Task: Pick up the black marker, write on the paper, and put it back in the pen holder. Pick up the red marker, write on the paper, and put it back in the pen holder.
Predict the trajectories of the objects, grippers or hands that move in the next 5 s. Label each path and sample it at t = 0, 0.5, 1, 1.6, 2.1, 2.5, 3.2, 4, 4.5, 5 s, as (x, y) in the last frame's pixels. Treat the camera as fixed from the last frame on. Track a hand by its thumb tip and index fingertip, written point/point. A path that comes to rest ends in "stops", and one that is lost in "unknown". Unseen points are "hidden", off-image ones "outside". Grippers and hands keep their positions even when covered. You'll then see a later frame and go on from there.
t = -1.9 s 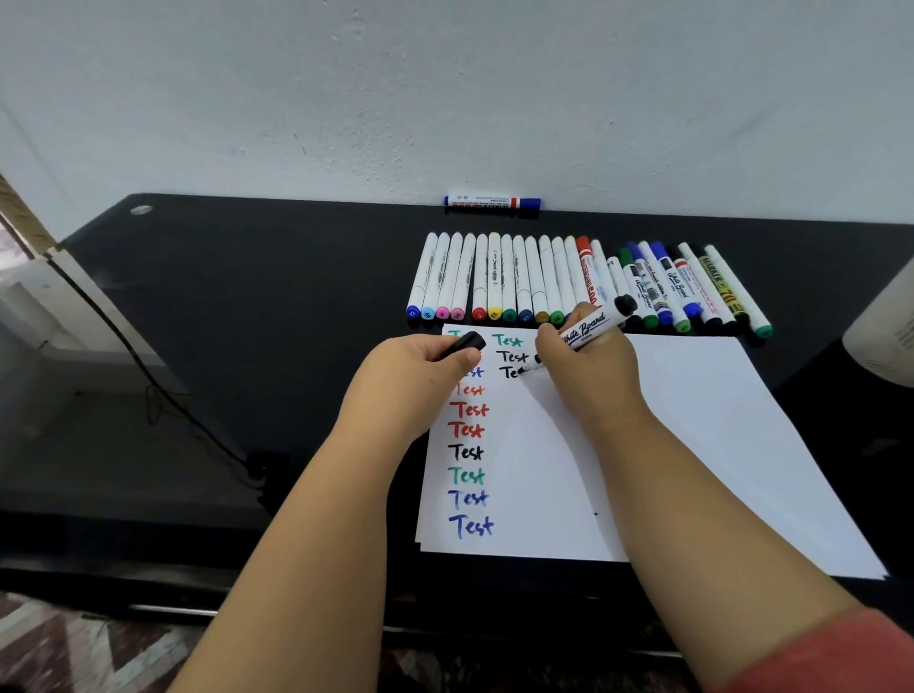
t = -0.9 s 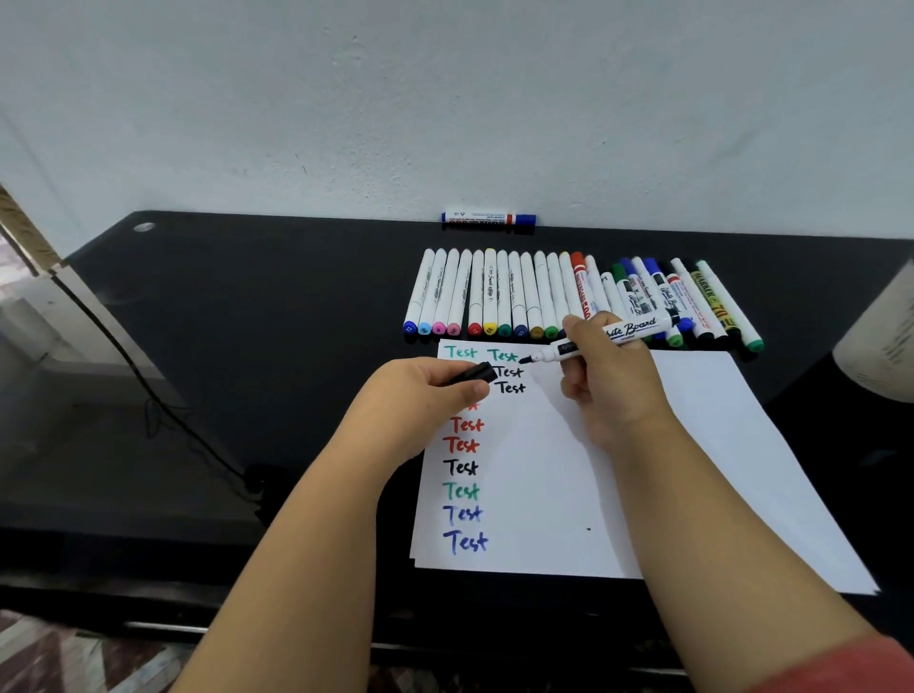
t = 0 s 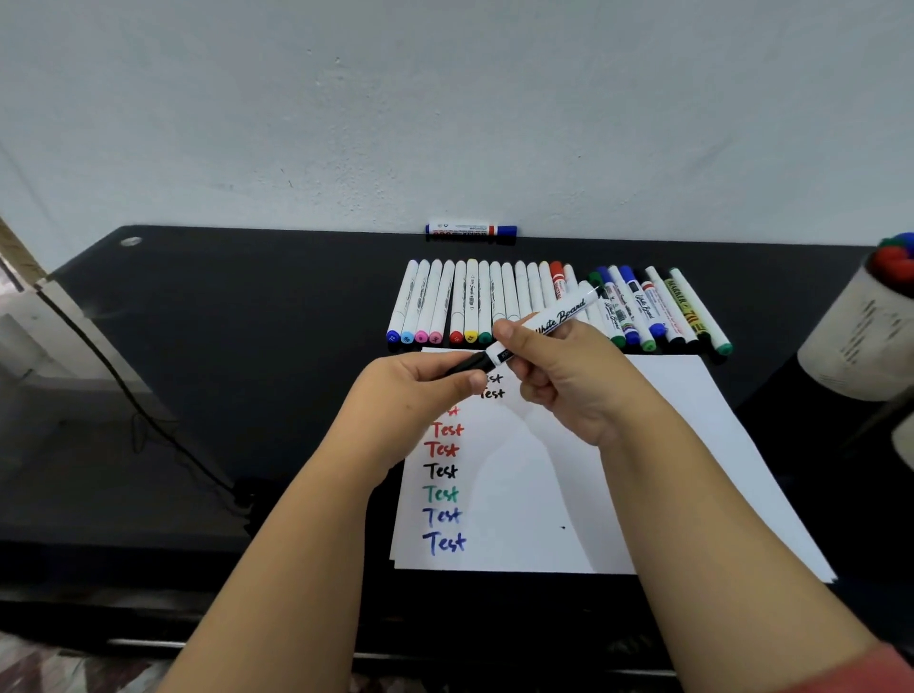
white whiteboard marker with black ends: (540, 326) (535, 339) (539, 339) (600, 371) outside outside outside hidden hidden hidden
black marker cap: (471, 366) (468, 375) (474, 377) (527, 383) outside outside outside hidden hidden hidden
blue marker cap: (507, 231) (507, 231) (507, 231) (507, 231) (507, 231) (507, 231) (507, 231) (507, 231) (507, 231) (514, 259)
left hand: (489, 370)/(493, 350) (489, 372)/(490, 364) (492, 377)/(494, 372) (544, 379)/(542, 360) (761, 366)/(722, 319) (759, 392)/(717, 339) (746, 407)/(702, 346) (731, 375)/(695, 338) (532, 301)/(522, 268) (475, 300)/(468, 260)
right hand: (489, 329)/(496, 340) (486, 336)/(496, 352) (485, 338)/(498, 353) (601, 355)/(596, 333) (899, 305)/(872, 270) outside outside outside/(901, 255) (586, 228)/(584, 239) (492, 235)/(483, 212)

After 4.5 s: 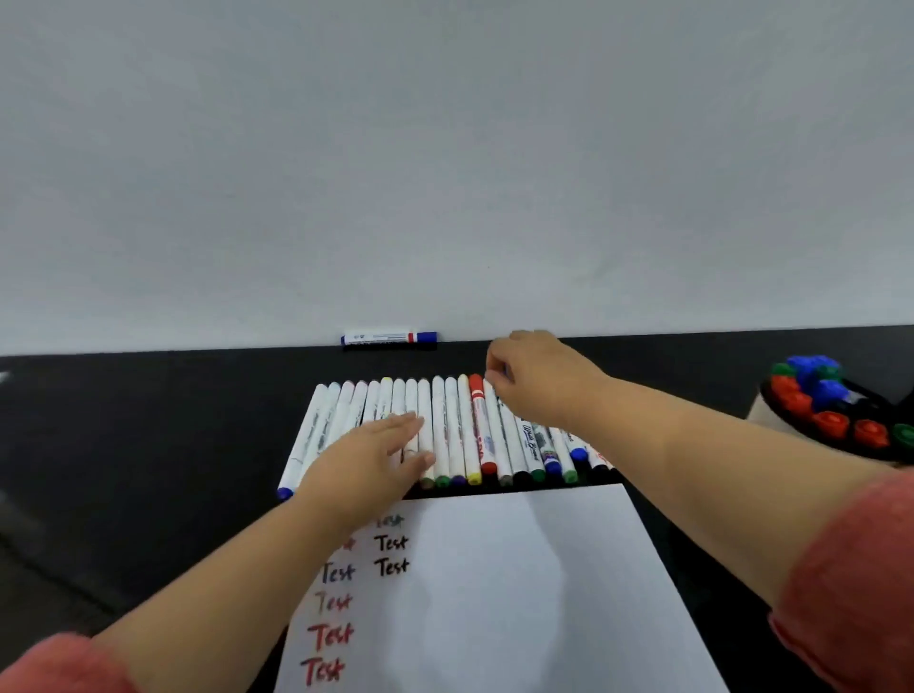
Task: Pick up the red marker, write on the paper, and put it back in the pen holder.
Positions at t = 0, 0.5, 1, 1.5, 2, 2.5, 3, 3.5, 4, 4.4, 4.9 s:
blue whiteboard marker with red lettering: (386, 339) (387, 336) (397, 338) (471, 404) (523, 557) (495, 586) (460, 592) (416, 588) (494, 539) (468, 535) (456, 547)
blue marker cap: (427, 337) (432, 371) (439, 413) (448, 468) (464, 579) (454, 596) (430, 594) (402, 600) (360, 569) (343, 516) (360, 523)
left hand: (435, 445)/(427, 400) (379, 437)/(375, 387) (378, 440)/(374, 393) (426, 509)/(441, 505) (473, 685)/(476, 652) outside (410, 692)/outside outside (323, 667)/(327, 692) (297, 576)/(318, 569) (320, 575)/(334, 575)
right hand: (486, 361)/(487, 368) (408, 347)/(399, 322) (409, 344)/(411, 334) (442, 433)/(439, 441) (484, 558)/(464, 582) (471, 564)/(449, 625) (439, 564)/(419, 629) (391, 563)/(374, 629) (471, 515)/(452, 546) (417, 512)/(431, 559) (411, 535)/(430, 569)

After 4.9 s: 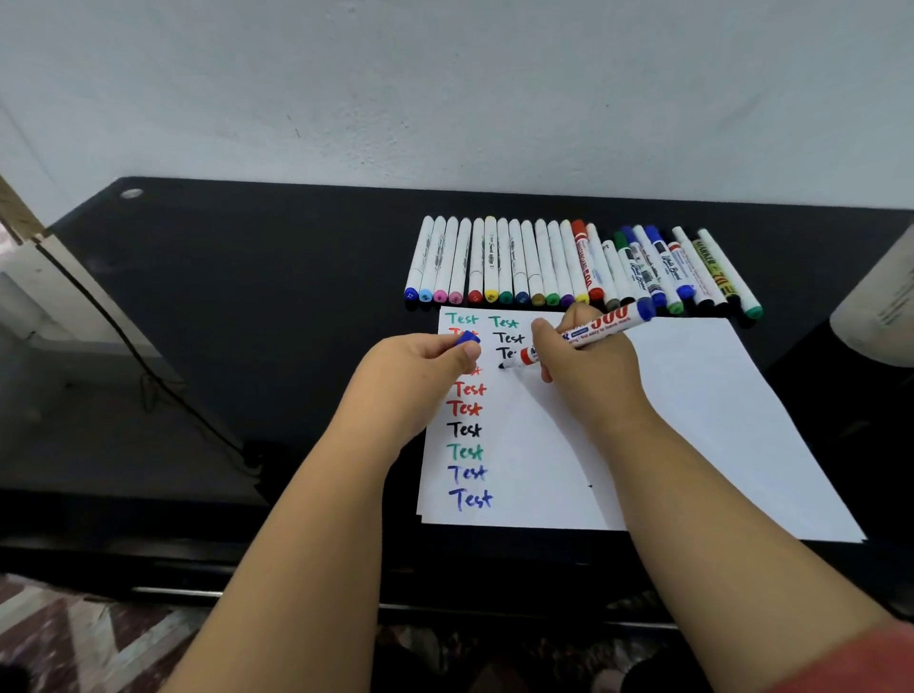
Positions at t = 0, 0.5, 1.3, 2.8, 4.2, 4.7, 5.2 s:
blue whiteboard marker with red lettering: (581, 336) (596, 334) (604, 333) (600, 315) (577, 319) (680, 328) outside
blue marker cap: (467, 339) (466, 339) (470, 339) (501, 345) (504, 350) (635, 340) outside
left hand: (472, 333)/(480, 339) (473, 333)/(478, 337) (481, 334)/(489, 345) (524, 342)/(519, 328) (519, 343)/(510, 322) (657, 330)/(636, 313) (851, 335)/(796, 300)
right hand: (542, 321)/(561, 345) (561, 329)/(580, 344) (573, 332)/(595, 346) (545, 295)/(566, 320) (575, 292)/(629, 279) (692, 344)/(682, 314) outside

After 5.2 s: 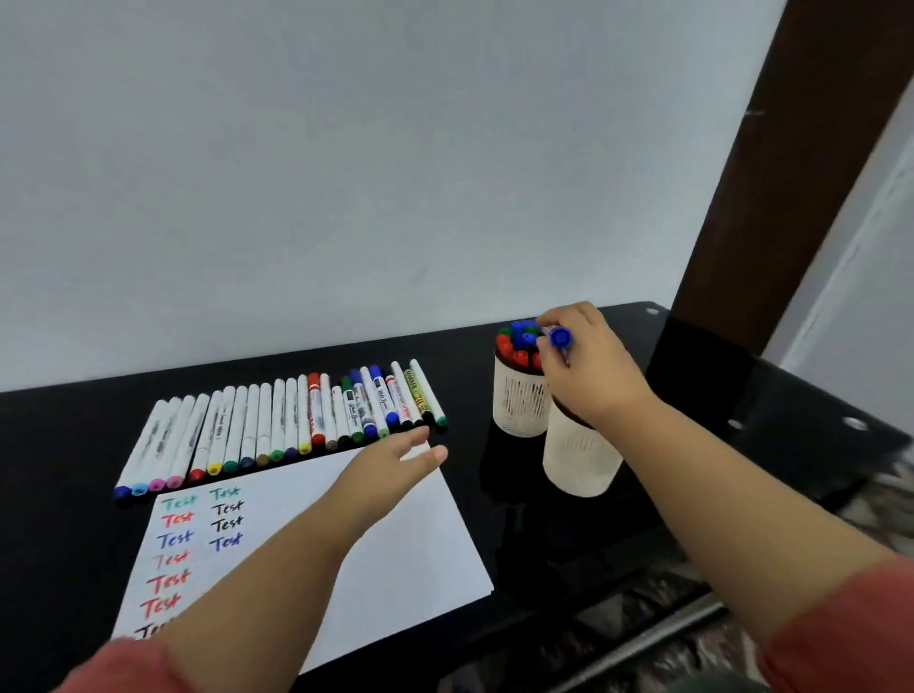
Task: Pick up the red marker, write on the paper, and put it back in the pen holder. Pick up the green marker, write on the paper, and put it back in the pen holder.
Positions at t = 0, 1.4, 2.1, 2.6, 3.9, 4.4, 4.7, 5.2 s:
white marker with green ends: (428, 391) (428, 391) (428, 391) (428, 391) (359, 493) (308, 509) (308, 498) (278, 498)
white marker cap with green end: hidden hidden hidden hidden (281, 545) (225, 577) (224, 566) (193, 569)
left hand: (446, 441)/(431, 418) (454, 462)/(423, 423) (449, 454)/(422, 426) (405, 472)/(389, 433) (285, 532)/(293, 518) (232, 561)/(237, 580) (224, 559)/(231, 568) (186, 569)/(200, 578)
right hand: (543, 335)/(534, 319) (550, 327)/(542, 311) (519, 333)/(520, 339) (443, 401)/(439, 379) (393, 451)/(380, 465) (255, 513)/(260, 548) (251, 505)/(250, 534) (218, 508)/(212, 532)

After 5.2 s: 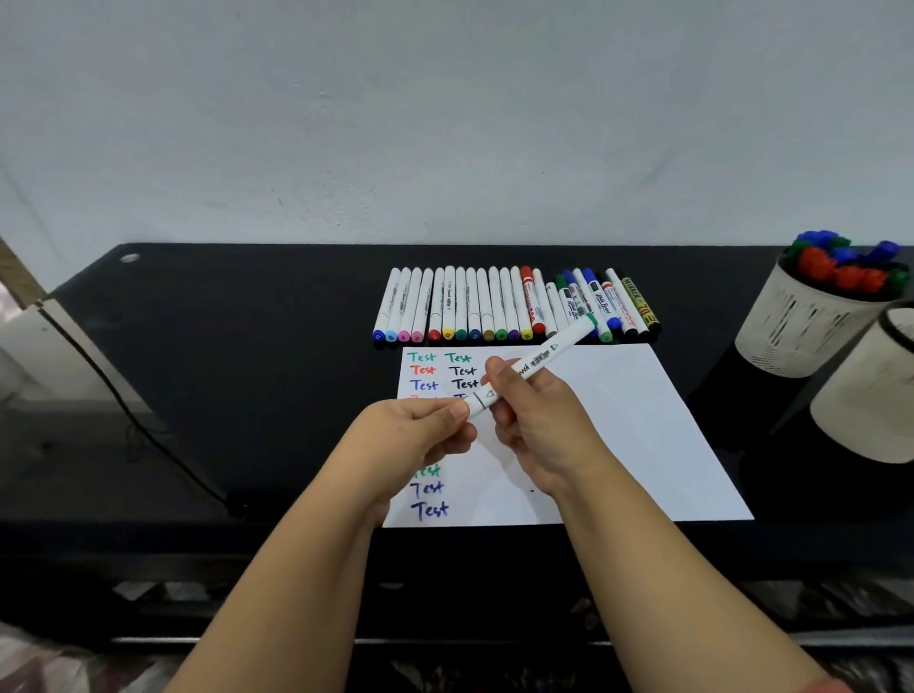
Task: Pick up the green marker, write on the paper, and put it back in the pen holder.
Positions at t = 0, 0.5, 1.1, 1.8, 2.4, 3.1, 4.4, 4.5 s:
white marker with green ends: (526, 367) (547, 354) (537, 377) (544, 377) (550, 377) (586, 361) (527, 367) (527, 364)
white marker cap with green end: (470, 406) (426, 395) (425, 381) (429, 381) (432, 381) (445, 389) (460, 392) (459, 389)
left hand: (464, 404)/(475, 415) (422, 386)/(428, 384) (416, 369)/(416, 365) (425, 370)/(430, 368) (431, 370)/(433, 380) (452, 384)/(453, 373) (466, 382)/(470, 377) (463, 377)/(470, 375)
right hand: (487, 359)/(488, 378) (503, 347)/(499, 369) (477, 370)/(496, 395) (491, 374)/(513, 395) (500, 376)/(518, 394) (522, 350)/(547, 368) (498, 360)/(500, 369) (496, 355)/(498, 367)

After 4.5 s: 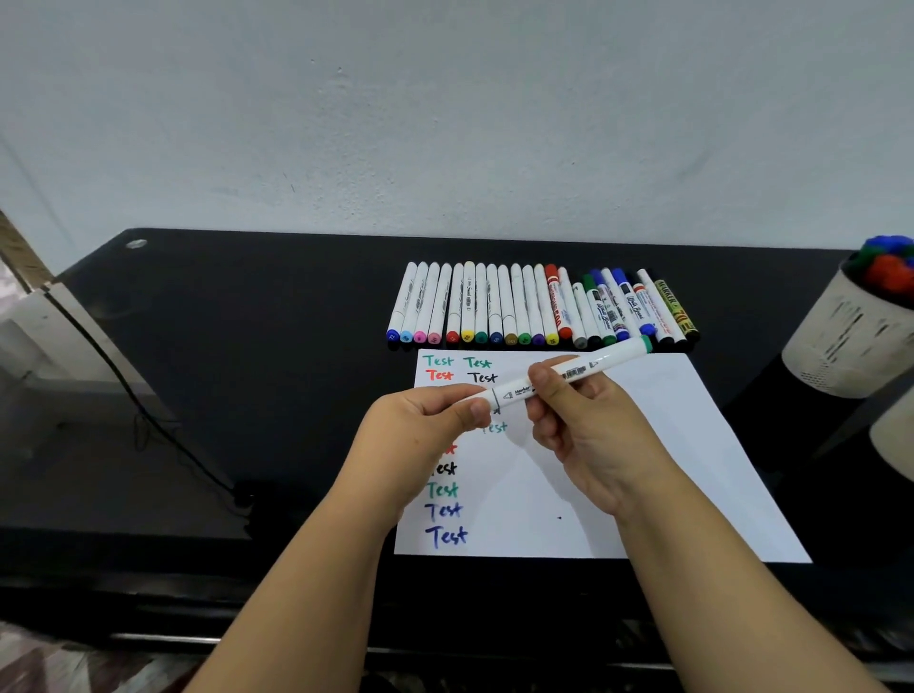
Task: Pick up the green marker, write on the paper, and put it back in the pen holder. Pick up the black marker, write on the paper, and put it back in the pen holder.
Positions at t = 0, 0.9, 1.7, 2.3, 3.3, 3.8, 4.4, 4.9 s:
white marker with green ends: (557, 376) (668, 410) outside outside outside outside stops
white marker cap with green end: (481, 402) (608, 404) outside outside outside outside stops
black marker with yellow-green label: (674, 307) (674, 307) (674, 307) (674, 307) (674, 307) (674, 307) (702, 310) (718, 375)
left hand: (488, 390)/(497, 390) (635, 385)/(630, 360) (743, 458)/(689, 385) (738, 455)/(690, 386) (726, 451)/(673, 384) (666, 425)/(635, 357) (668, 427)/(631, 362) (673, 409)/(621, 344)
right hand: (525, 367)/(527, 379) (663, 399)/(644, 359) outside outside outside (719, 326)/(698, 295) (712, 332)/(718, 320) (814, 349)/(806, 357)

